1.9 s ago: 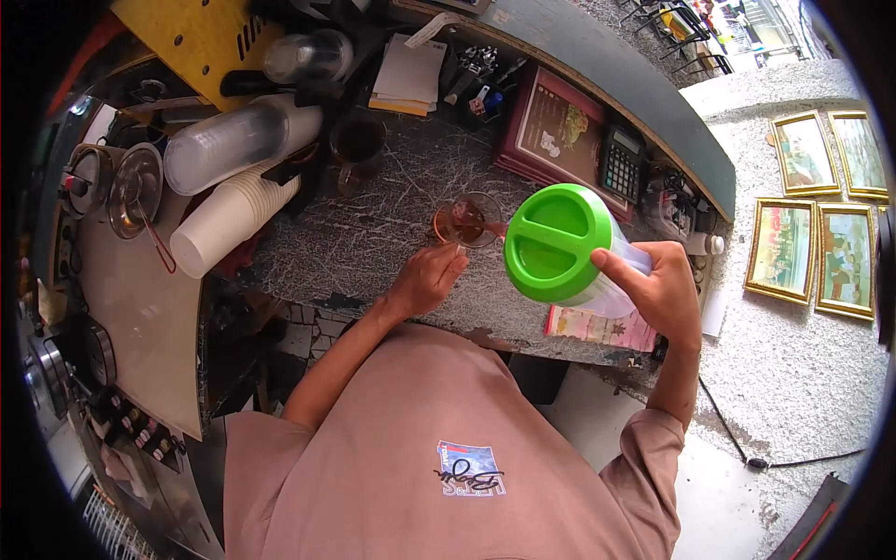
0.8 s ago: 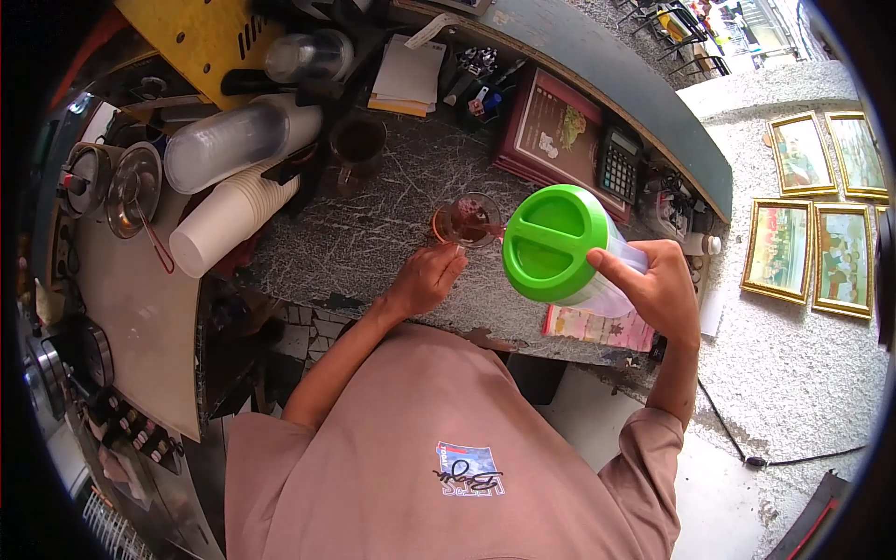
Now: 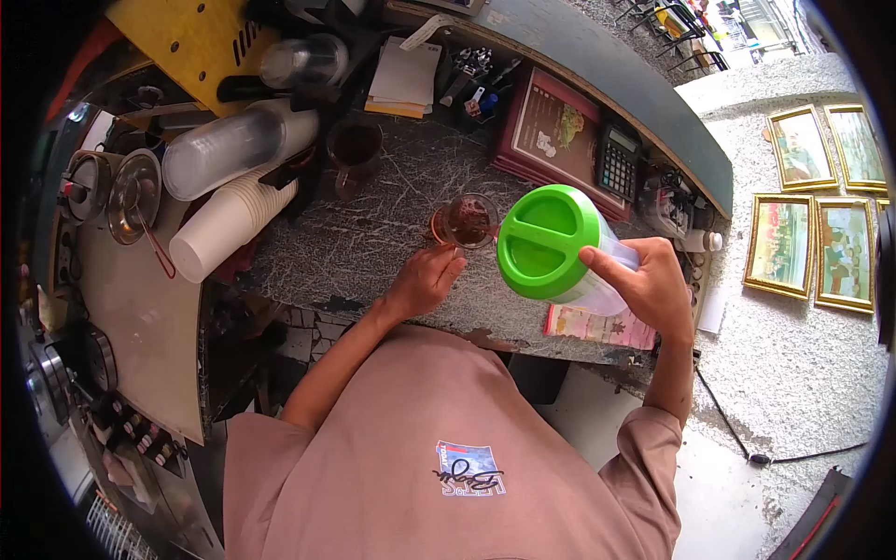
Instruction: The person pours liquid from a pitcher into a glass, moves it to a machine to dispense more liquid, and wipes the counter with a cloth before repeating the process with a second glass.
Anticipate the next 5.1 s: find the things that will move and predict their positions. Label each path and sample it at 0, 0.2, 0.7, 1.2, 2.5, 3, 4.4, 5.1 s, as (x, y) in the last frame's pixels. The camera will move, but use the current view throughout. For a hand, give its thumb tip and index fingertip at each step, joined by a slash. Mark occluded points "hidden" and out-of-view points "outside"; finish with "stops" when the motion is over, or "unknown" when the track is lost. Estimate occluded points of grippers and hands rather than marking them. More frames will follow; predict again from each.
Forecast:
plastic pitcher with green lid: (563, 249) (560, 249) (552, 250) (542, 258) (633, 302) (636, 301) (636, 301) hidden
clear glass mug: (465, 223) (465, 222) (464, 223) (463, 222) (466, 222) (472, 225) (223, 347) (144, 402)
left hand: (461, 261)/(456, 264) (460, 261)/(455, 266) (461, 261)/(455, 265) (462, 262)/(457, 266) (462, 262)/(455, 253) (488, 256)/(460, 195) (237, 367)/(194, 335) (149, 405)/(125, 402)
right hand: (585, 255)/(596, 267) (583, 255)/(594, 267) (576, 257)/(587, 268) (585, 277)/(585, 291) (666, 352)/(649, 341) (578, 296)/(591, 294) (238, 360)/(228, 315) (159, 399)/(137, 383)

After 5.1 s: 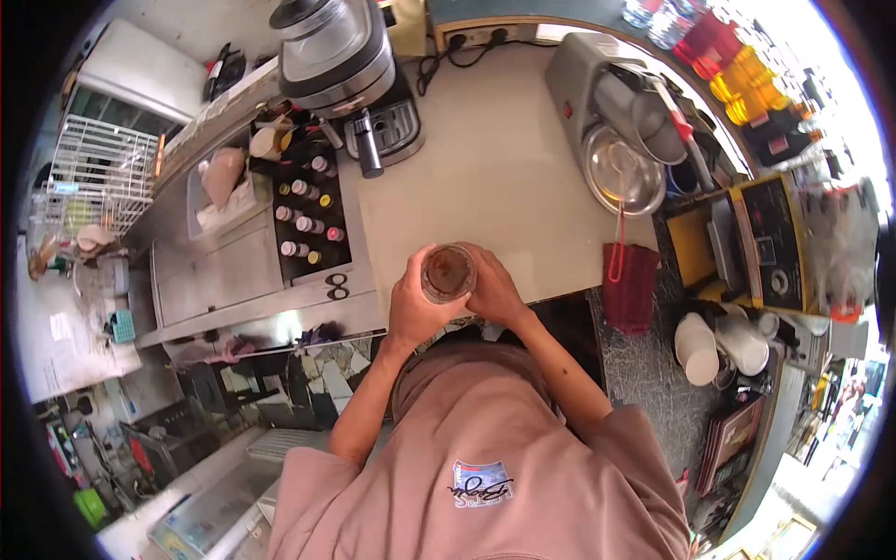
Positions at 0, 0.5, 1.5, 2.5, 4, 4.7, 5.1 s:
clear glass mug: (448, 273) (392, 220) (374, 188) (372, 186) (379, 188) stops
clear glass mug: (725, 372) (725, 372) (725, 372) (725, 372) (725, 372) (719, 375) (697, 401)
left hand: (466, 293)/(437, 246) (407, 234)/(376, 194) (381, 209)/(367, 159) (371, 209)/(366, 155) (611, 390)/(612, 381) (694, 396)/(710, 362) (666, 418)/(685, 382)
right hand: (454, 287)/(455, 247) (403, 239)/(403, 198) (381, 215)/(391, 177) (378, 213)/(395, 176) (664, 397)/(663, 394) (701, 377)/(719, 364) (677, 399)/(698, 385)

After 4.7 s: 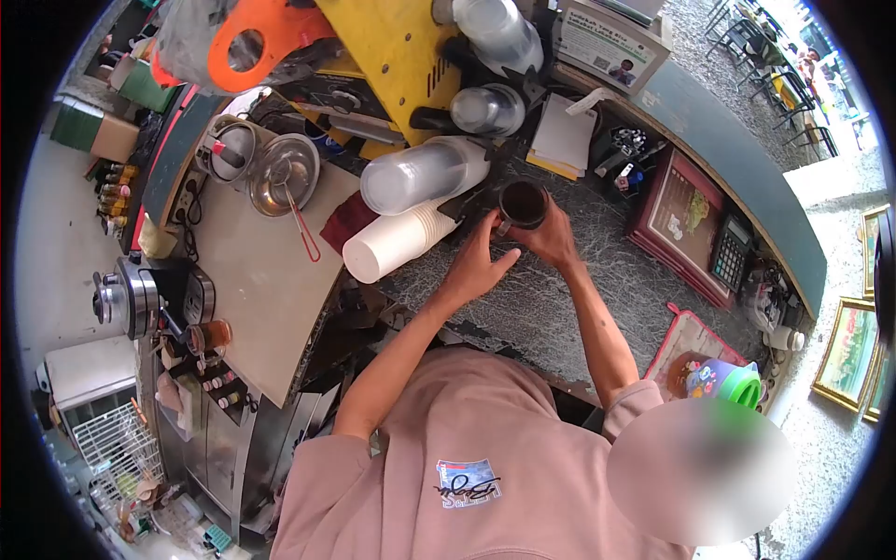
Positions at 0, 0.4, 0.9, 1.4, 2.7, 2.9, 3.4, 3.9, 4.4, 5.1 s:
clear glass mug: (522, 206) (508, 259) (402, 331) (274, 359) (234, 375) (233, 374) (236, 369) (234, 370) (235, 370) (248, 367)
left hand: (515, 254)/(495, 207) (488, 308)/(472, 257) (399, 381)/(368, 324) (293, 389)/(261, 355) (251, 388)/(230, 375) (250, 387)/(229, 373) (248, 385)/(229, 366) (212, 353)/(201, 344) (215, 349)/(207, 335) (244, 385)/(241, 381)
right hand: (508, 228)/(525, 192) (489, 278)/(506, 240) (399, 355)/(401, 310) (286, 374)/(273, 342) (245, 389)/(231, 363) (244, 387)/(230, 362) (250, 382)/(232, 356) (247, 380)/(232, 357) (251, 378)/(232, 353) (277, 361)/(266, 340)

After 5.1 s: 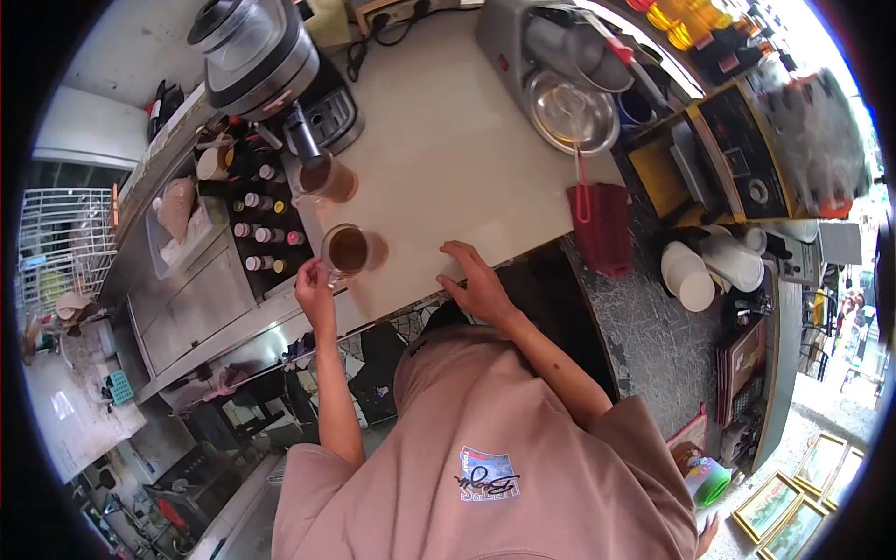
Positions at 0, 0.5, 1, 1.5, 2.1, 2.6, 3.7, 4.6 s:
clear glass mug: hidden hidden hidden hidden hidden hidden (631, 511) (707, 369)
dark red cloth: (601, 225) (601, 225) (577, 228) (552, 220) (643, 279) stops
left hand: (322, 266)/(316, 257) (377, 304)/(371, 296) (497, 278)/(495, 271) (512, 250)/(512, 245) (598, 311)/(603, 307) (659, 355)/(658, 352) (672, 352)/(672, 357) (698, 378)/(725, 348)
right hand: (442, 280)/(446, 248) (565, 249)/(575, 228) (558, 237)/(554, 218) (529, 232)/(525, 224) (624, 297)/(631, 282) (646, 485)/(645, 481) (633, 530)/(627, 527) (690, 445)/(688, 445)

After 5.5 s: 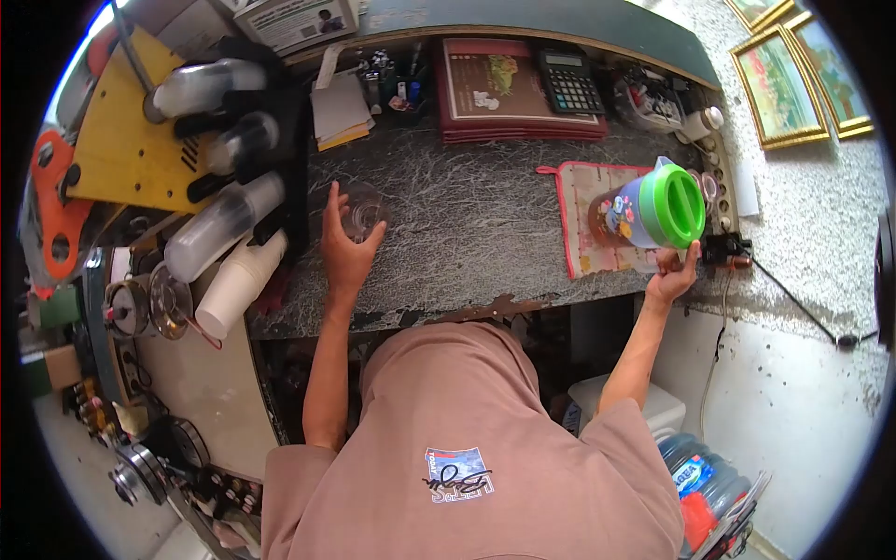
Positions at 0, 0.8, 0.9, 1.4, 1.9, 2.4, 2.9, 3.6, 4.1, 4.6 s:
plastic pitcher with green lid: (650, 210) (582, 197) (558, 199) (481, 192) (464, 203) (461, 205) (448, 207) stops
left hand: (381, 225)/(337, 183) (360, 242)/(373, 255) (362, 242)/(371, 256) (361, 246)/(365, 262) (379, 250)/(371, 266) (370, 245)/(366, 262) (367, 246)/(366, 260) (368, 246)/(365, 260) (369, 246)/(366, 260) (330, 240)/(369, 243)
right hand: (696, 242)/(681, 251) (654, 208)/(634, 228) (627, 200)/(612, 226) (517, 180)/(522, 208) (485, 185)/(517, 213) (476, 190)/(501, 213) (448, 193)/(486, 213) (432, 195)/(467, 207) stops

